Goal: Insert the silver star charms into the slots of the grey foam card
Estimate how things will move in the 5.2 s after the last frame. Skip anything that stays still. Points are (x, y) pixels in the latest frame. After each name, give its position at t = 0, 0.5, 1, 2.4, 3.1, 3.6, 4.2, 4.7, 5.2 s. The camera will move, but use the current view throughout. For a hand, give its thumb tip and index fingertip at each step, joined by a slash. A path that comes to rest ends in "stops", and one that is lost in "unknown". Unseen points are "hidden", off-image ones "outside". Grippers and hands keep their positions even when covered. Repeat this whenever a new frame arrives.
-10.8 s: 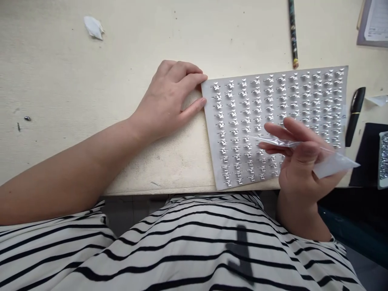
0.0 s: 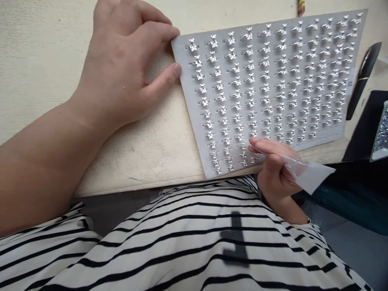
clear plastic glue cone: (300, 171) (305, 159) (319, 151) (329, 126) (320, 109) (329, 129) (333, 145) (333, 159) (350, 172)
right hand: (267, 155)/(258, 146) (270, 147)/(260, 137) (272, 141)/(270, 126) (284, 119)/(275, 107) (284, 111)/(274, 101) (287, 123)/(275, 115) (289, 135)/(283, 128) (295, 145)/(284, 139) (303, 154)/(291, 145)

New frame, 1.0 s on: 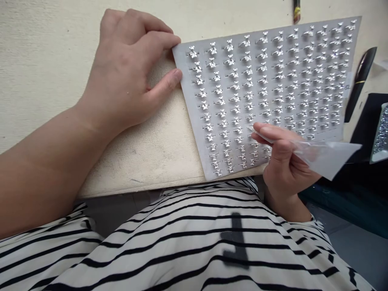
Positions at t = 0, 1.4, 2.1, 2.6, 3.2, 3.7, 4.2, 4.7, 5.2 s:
clear plastic glue cone: (315, 154) (323, 129) (316, 113) (324, 132) (329, 148) (330, 161) (346, 174) (337, 178) (330, 180)
right hand: (270, 143)/(268, 129) (281, 123)/(271, 111) (281, 114)/(272, 105) (284, 126)/(273, 118) (287, 138)/(281, 131) (292, 148)/(282, 141) (300, 157)/(288, 147) unknown

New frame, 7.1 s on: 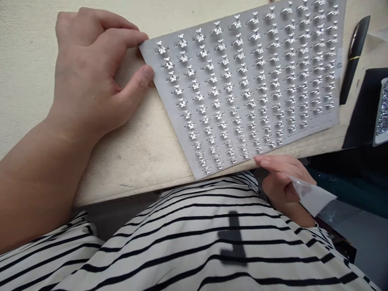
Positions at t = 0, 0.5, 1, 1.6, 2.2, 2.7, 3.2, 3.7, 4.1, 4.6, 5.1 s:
clear plastic glue cone: (305, 192) (291, 191) (286, 195) (281, 200) (301, 199) (307, 199) (271, 209) (255, 208) (258, 207) (273, 215) (330, 184)
left hand: (147, 69)/(149, 40) (144, 69)/(148, 39) (141, 73)/(148, 40) (145, 79)/(150, 40) (146, 77)/(148, 39) (149, 76)/(148, 39) (148, 74)/(147, 40) (144, 73)/(147, 38) (142, 73)/(148, 39) (143, 75)/(150, 43) (148, 70)/(147, 39)
right hand: (272, 174)/(264, 163) (257, 178)/(250, 169) unknown

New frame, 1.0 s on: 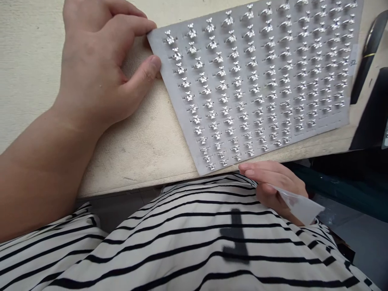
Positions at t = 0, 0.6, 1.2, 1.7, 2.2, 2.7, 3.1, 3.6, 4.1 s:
clear plastic glue cone: (294, 193) (289, 198) (310, 198) (317, 197) (278, 207) (260, 206) (264, 205) (280, 212) (340, 184)
left hand: (149, 64)/(156, 30) (151, 71)/(158, 30) (153, 69)/(156, 29) (156, 67)/(156, 29) (155, 66)/(156, 30) (152, 64)/(155, 28) (149, 65)/(156, 29) (150, 66)/(159, 33) (156, 61)/(156, 29)

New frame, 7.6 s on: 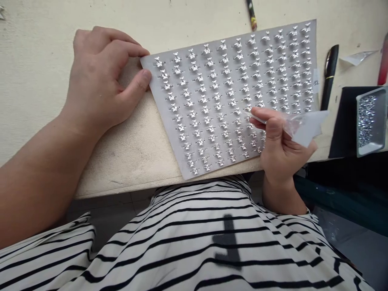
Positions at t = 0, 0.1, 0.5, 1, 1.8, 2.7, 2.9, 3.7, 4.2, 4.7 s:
clear plastic glue cone: (297, 125) (316, 127) (302, 111) (286, 106) (293, 98) (313, 94) (309, 94) (304, 113) (315, 132) (314, 140)
right hand: (266, 122)/(261, 112) (281, 120)/(273, 110) (271, 113)/(263, 102) (260, 110)/(250, 100) (264, 106)/(254, 99) (282, 97)/(270, 93) (279, 98)/(267, 93) (278, 112)/(268, 106) (285, 126)/(276, 118) (282, 129)/(278, 122)

